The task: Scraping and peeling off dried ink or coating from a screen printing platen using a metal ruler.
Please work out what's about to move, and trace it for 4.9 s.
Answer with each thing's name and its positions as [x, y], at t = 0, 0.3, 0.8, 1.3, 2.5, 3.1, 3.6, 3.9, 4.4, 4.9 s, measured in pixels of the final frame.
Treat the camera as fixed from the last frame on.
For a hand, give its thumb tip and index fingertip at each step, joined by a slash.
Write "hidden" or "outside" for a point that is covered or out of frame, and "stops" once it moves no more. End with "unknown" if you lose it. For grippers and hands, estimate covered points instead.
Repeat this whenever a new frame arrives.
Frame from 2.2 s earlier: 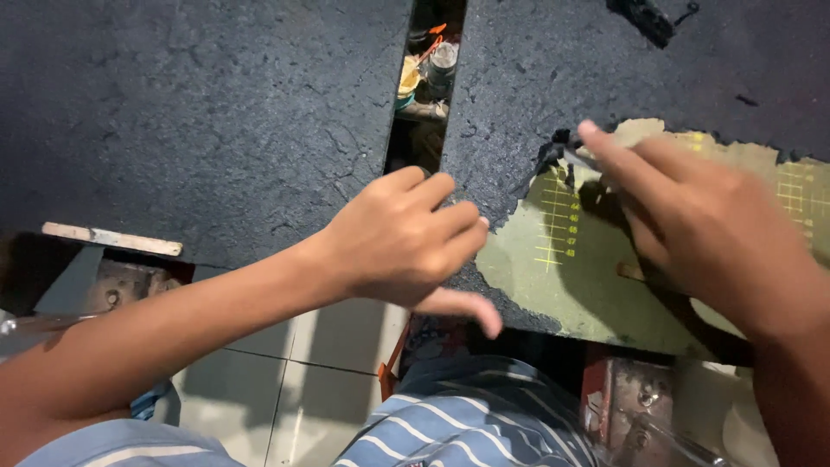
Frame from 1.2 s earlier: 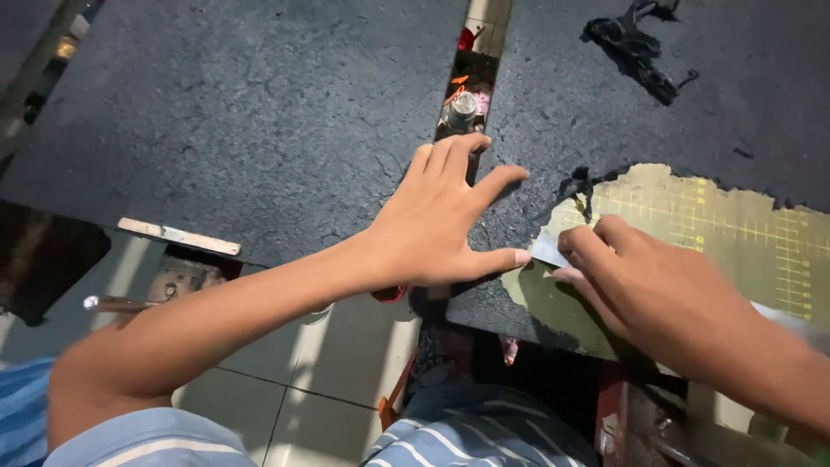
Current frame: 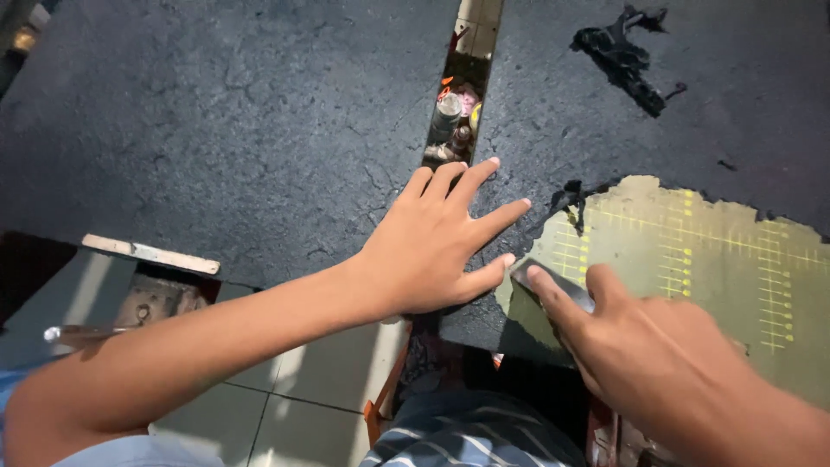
metal ruler: [622, 331] [614, 334] [610, 331] [615, 318] [628, 310] [605, 311] [626, 314] [612, 326] [602, 327] [607, 332]
left hand: [511, 261]/[522, 202] [505, 243]/[516, 201] [508, 240]/[503, 186] [485, 230]/[494, 186] stops
right hand: [588, 352]/[531, 271] [595, 350]/[534, 270] [585, 353]/[533, 266] [574, 332]/[538, 264] [577, 332]/[550, 261] [567, 325]/[530, 258] [569, 337]/[541, 268] [569, 332]/[527, 267] [561, 336]/[520, 267] [557, 347]/[526, 284]

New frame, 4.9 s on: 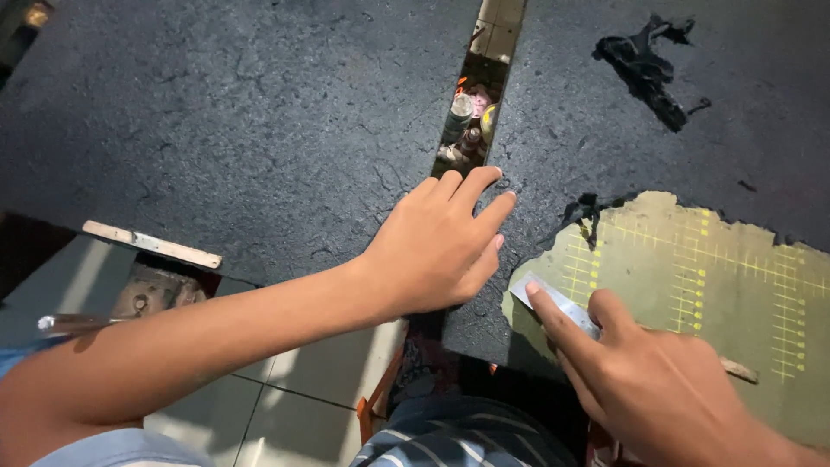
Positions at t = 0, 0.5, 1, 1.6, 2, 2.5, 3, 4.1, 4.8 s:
metal ruler: [616, 350] [608, 343] [616, 354] [637, 309] [639, 318] [631, 326] [642, 335] [659, 328] [684, 235]
right hand: [563, 362]/[534, 296] [558, 351]/[523, 284] [588, 417]/[529, 298] [592, 367]/[524, 298] [602, 349]/[525, 294] [569, 332]/[519, 291] [585, 341]/[523, 297] [582, 341]/[540, 289] [543, 311]/[529, 291]

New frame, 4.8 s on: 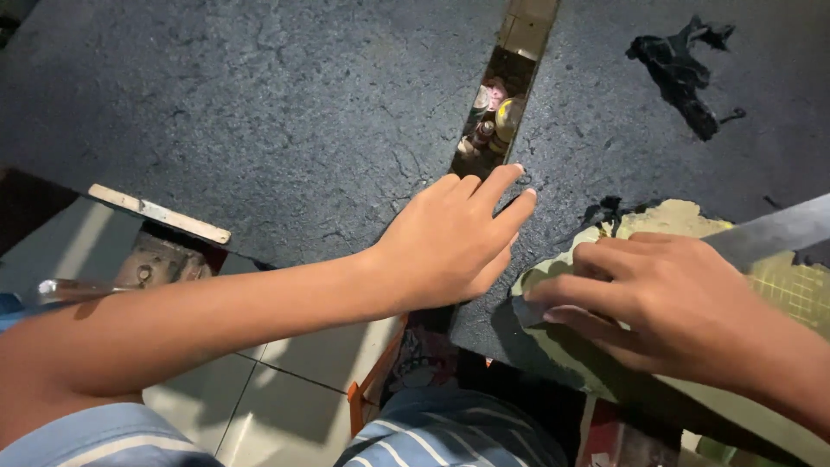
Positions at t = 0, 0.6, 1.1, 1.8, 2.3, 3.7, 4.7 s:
metal ruler: [713, 252] [707, 267] [707, 263] [693, 265] [673, 259] [684, 261] [696, 275]
left hand: [505, 241]/[525, 196] [505, 247]/[526, 198] [482, 252]/[524, 194] [491, 244]/[523, 195] [490, 236]/[519, 195] [496, 247]/[528, 196] [504, 246]/[528, 197]
right hand: [557, 317]/[543, 295] [534, 316]/[537, 291] [546, 315]/[536, 287] [522, 284]/[559, 307] [527, 288]/[543, 298] [548, 267]/[582, 296] [548, 260]/[584, 293]

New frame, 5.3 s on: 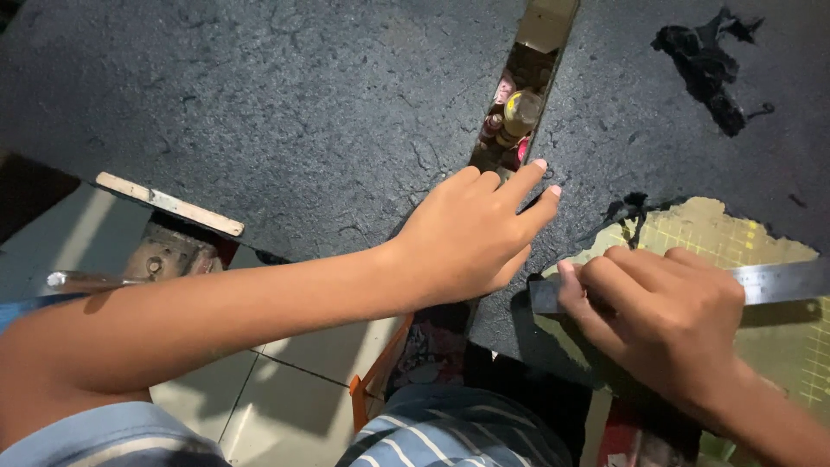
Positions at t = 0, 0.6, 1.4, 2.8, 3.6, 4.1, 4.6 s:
metal ruler: [733, 285] [732, 275] [733, 308] [782, 263] [748, 162] [691, 145] [721, 168]
right hand: [566, 260]/[611, 303] [586, 257]/[614, 286] [560, 260]/[594, 302] [600, 275]/[637, 305] [543, 289]/[596, 298] [527, 298]/[586, 287] [535, 299]/[593, 302]

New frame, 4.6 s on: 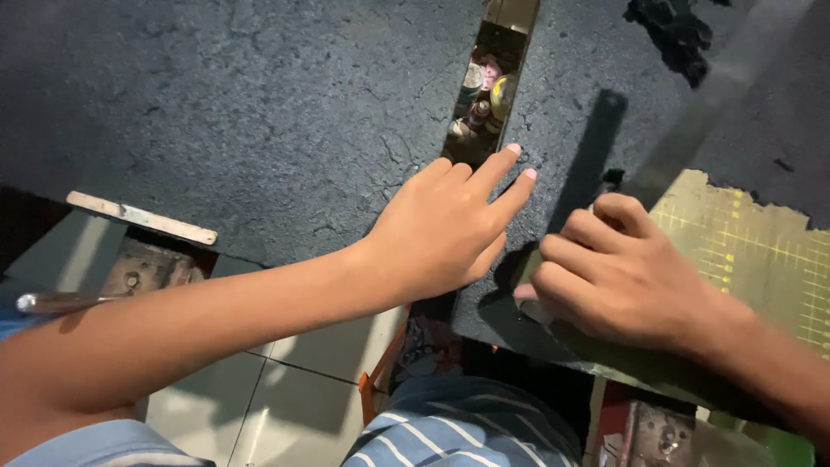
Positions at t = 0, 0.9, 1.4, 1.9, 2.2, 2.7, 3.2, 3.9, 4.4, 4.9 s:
metal ruler: [687, 136] [709, 190] [709, 172] [707, 159] [701, 185] [718, 187] [708, 184] [827, 231] [760, 341] [749, 325]
left hand: [494, 225]/[527, 176] [494, 228]/[528, 176] [494, 227]/[527, 177] [495, 229]/[527, 177] [496, 230]/[529, 178] [495, 229]/[529, 174] [497, 229]/[533, 164] [527, 234]/[534, 171] [525, 263]/[552, 190] [514, 238]/[536, 181]
right hand: [512, 285]/[571, 283] [528, 278]/[589, 285] [523, 281]/[564, 293] [517, 280]/[565, 290] [518, 282]/[561, 292] [528, 269]/[579, 282] [519, 280]/[569, 294] [623, 263]/[672, 194] [605, 337]/[557, 275] [584, 323]/[559, 281]

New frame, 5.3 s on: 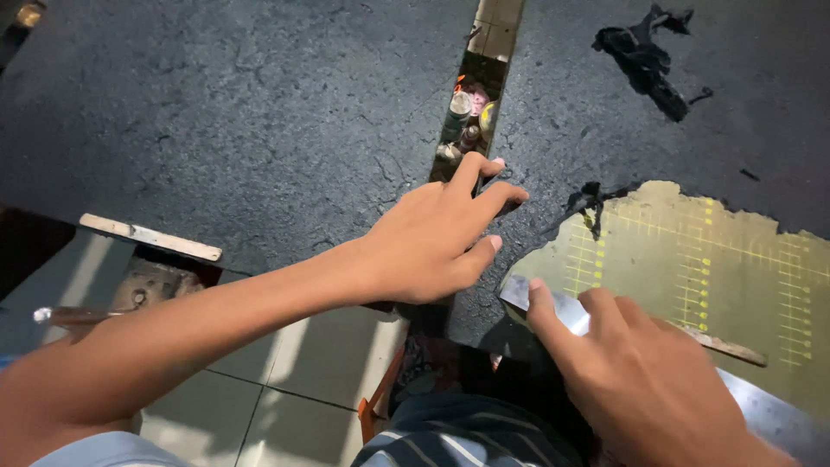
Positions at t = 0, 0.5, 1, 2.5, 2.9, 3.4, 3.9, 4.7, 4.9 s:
metal ruler: [687, 376] [723, 326] [709, 249] [686, 255] [725, 247] [697, 213] [698, 224] [737, 187] [753, 179]
left hand: [494, 239]/[516, 196] [501, 243]/[515, 194] [498, 246]/[518, 194] [500, 243]/[520, 191] [501, 243]/[520, 190] [503, 242]/[524, 187] [517, 254]/[534, 226] [553, 303]/[521, 317] [551, 302]/[520, 317]
right hand: [581, 359]/[538, 292] [572, 324]/[556, 287] [535, 299]/[549, 289] [528, 295]/[552, 292] [564, 259]/[566, 252] [526, 280]/[555, 280] [594, 209]/[606, 209] [652, 158]/[669, 170] [674, 151]/[684, 158]

